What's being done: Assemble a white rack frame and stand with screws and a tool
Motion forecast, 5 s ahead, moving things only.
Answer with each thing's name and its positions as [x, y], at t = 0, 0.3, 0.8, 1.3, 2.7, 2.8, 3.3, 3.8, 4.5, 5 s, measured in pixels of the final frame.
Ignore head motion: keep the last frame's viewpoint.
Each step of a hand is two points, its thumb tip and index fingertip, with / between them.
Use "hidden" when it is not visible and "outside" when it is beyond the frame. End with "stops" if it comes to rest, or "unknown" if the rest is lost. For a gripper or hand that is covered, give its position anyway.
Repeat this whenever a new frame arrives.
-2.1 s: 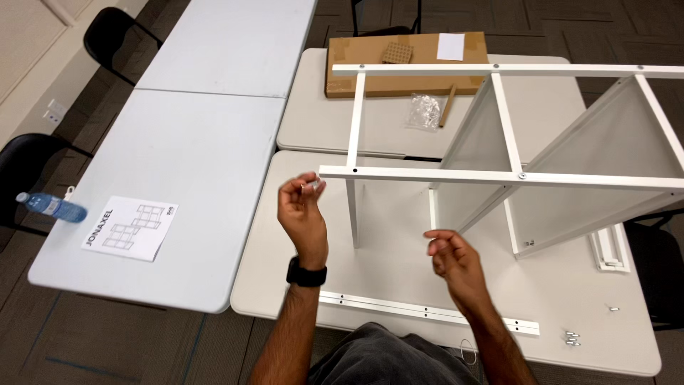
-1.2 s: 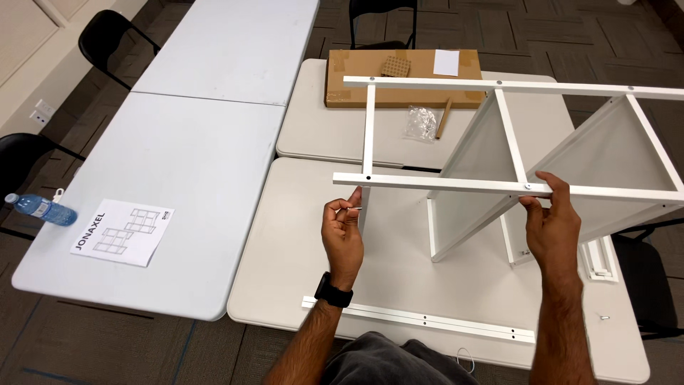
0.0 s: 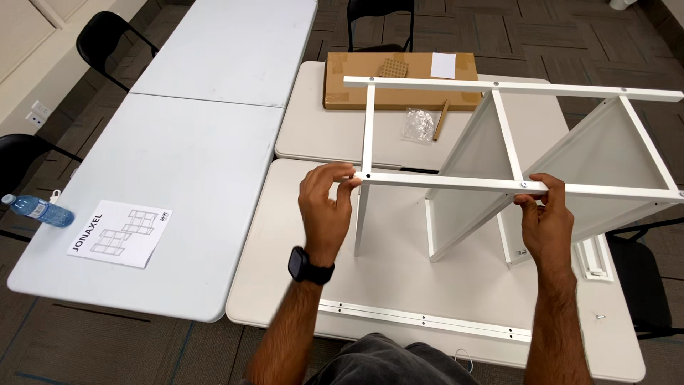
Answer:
small silver screw: [352, 178] [361, 167] stops
left hand: [353, 175]/[352, 176] [358, 163]/[356, 167] [344, 167]/[356, 165] [348, 162]/[365, 150] [365, 165]/[369, 170] [366, 167]/[372, 170] [365, 166]/[368, 171] [366, 167]/[368, 171] [366, 167]/[369, 156] [360, 165]/[370, 163]

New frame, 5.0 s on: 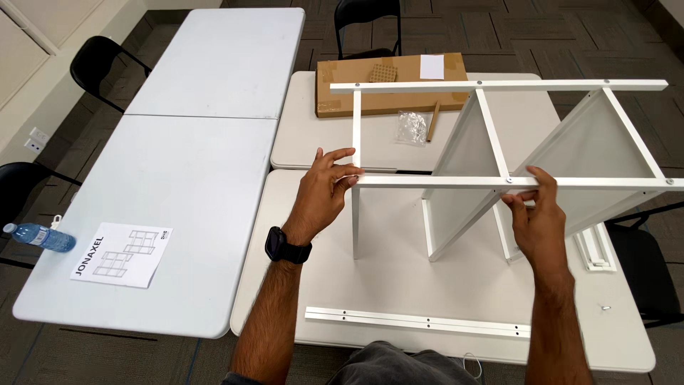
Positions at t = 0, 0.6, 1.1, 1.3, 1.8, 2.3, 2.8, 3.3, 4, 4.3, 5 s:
metal Allen key: hidden hidden [423, 220] [393, 184] [357, 177] [354, 177] hidden hidden hidden hidden hidden
left hand: [353, 175]/[363, 173] [358, 178]/[363, 172] [359, 181]/[357, 156] [349, 178]/[341, 159] [347, 175]/[348, 172] stops
right hand: [513, 196]/[528, 171] [473, 237]/[460, 231] [440, 227]/[421, 223] [393, 186]/[386, 180] [361, 181]/[366, 177] [361, 179]/[366, 174] [356, 178]/[365, 171] [359, 182]/[366, 171] [353, 181]/[368, 173] [364, 182]/[370, 174] [361, 180]/[366, 173]

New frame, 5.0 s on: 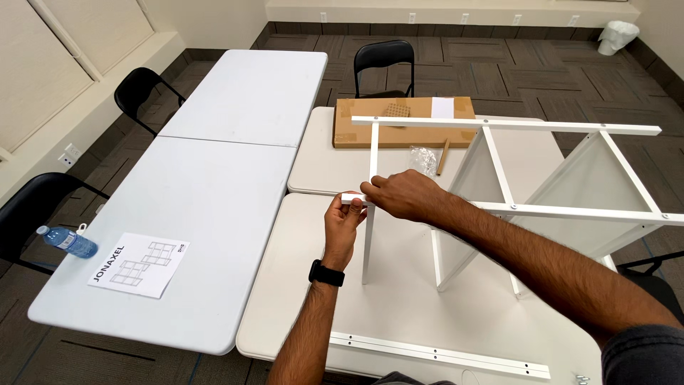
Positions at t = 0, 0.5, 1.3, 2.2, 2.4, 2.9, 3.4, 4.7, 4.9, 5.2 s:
metal Allen key: hidden hidden [377, 192] [377, 192] [378, 191] [377, 209] [361, 202] [356, 198] [388, 189] [357, 194]
left hand: [357, 196]/[359, 195] [356, 195]/[352, 189] [377, 199]/[373, 194] [378, 199]/[373, 192] [377, 198]/[374, 192] [375, 200]/[372, 193] stops
right hand: [373, 198]/[377, 193] [367, 195]/[379, 192] [373, 192]/[379, 193] [372, 189]/[380, 189] [377, 192]/[388, 192] [371, 208]/[385, 211] [367, 212]/[374, 208] [363, 187]/[372, 181] [382, 190]/[394, 190] [366, 213]/[372, 212]

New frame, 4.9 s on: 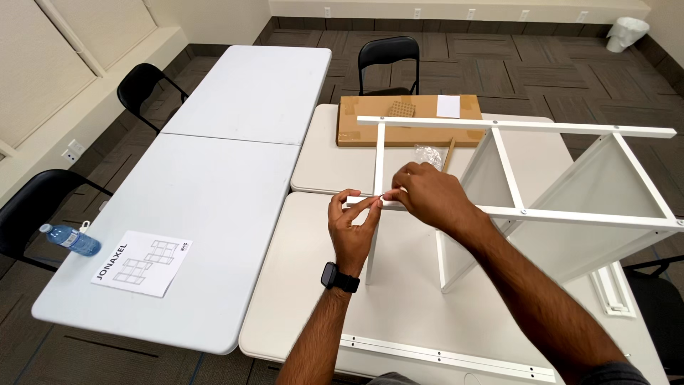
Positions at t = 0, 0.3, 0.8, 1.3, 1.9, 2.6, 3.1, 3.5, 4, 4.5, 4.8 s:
metal Allen key: [393, 192] [362, 198] [388, 193] [356, 205] [373, 185] [377, 186] [374, 186] [377, 186] [384, 192] [385, 202] [383, 200]
right hand: [387, 193]/[399, 193] [371, 217]/[377, 216] [386, 191]/[395, 193] [365, 209]/[369, 206] [382, 193]/[372, 183] [376, 193]/[369, 186] [372, 197]/[363, 185] [376, 199]/[375, 187] [377, 196]/[389, 189] [377, 198]/[390, 195] [381, 198]/[388, 199]

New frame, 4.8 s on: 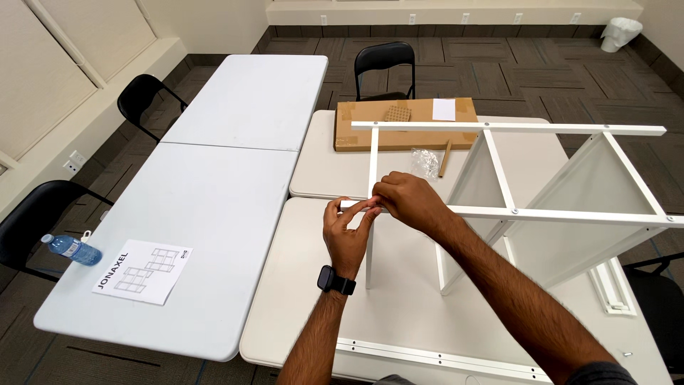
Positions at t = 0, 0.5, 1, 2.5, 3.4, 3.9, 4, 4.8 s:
metal Allen key: [377, 202] [375, 202] [378, 201] [380, 121] [381, 121] [434, 118] [481, 137] [524, 207]
left hand: [379, 210]/[370, 203] [378, 210]/[371, 204] [379, 211]/[370, 205] [378, 212]/[368, 204] [379, 212]/[369, 205] [381, 212]/[371, 204] [383, 209]/[373, 204] [519, 215]/[518, 209]
right hand: [375, 200]/[382, 201] [373, 201]/[375, 199] [374, 197]/[378, 196] [376, 119]/[380, 120] [380, 117]/[381, 119] [434, 118]/[435, 119] [483, 141]/[484, 138] [526, 205]/[523, 205]

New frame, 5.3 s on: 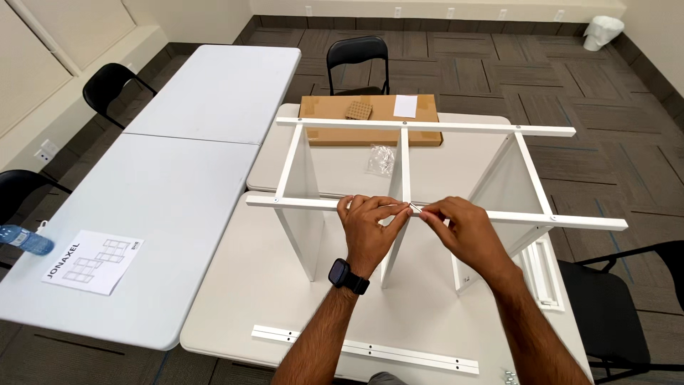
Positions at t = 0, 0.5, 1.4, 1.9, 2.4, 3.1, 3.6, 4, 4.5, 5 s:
metal Allen key: [417, 210] [404, 211] [394, 207] [415, 214] [417, 223] [404, 213] [402, 212] [416, 218] [502, 235] [558, 219]
left hand: [409, 210]/[407, 206] [405, 218]/[403, 212] [404, 218]/[399, 214] [404, 221]/[405, 210] [406, 220]/[401, 206] [406, 215]/[397, 205] [403, 216]/[403, 209] [406, 217]/[408, 207] [409, 221]/[407, 208] [515, 239]/[522, 222]
right hand: [423, 216]/[422, 213] [401, 216]/[402, 220] [387, 212]/[383, 210] [420, 226]/[422, 227] [413, 225]/[418, 226] [392, 226]/[407, 209] [398, 216]/[400, 214] [409, 223]/[414, 207] [505, 235]/[498, 220] [571, 218]/[564, 215]

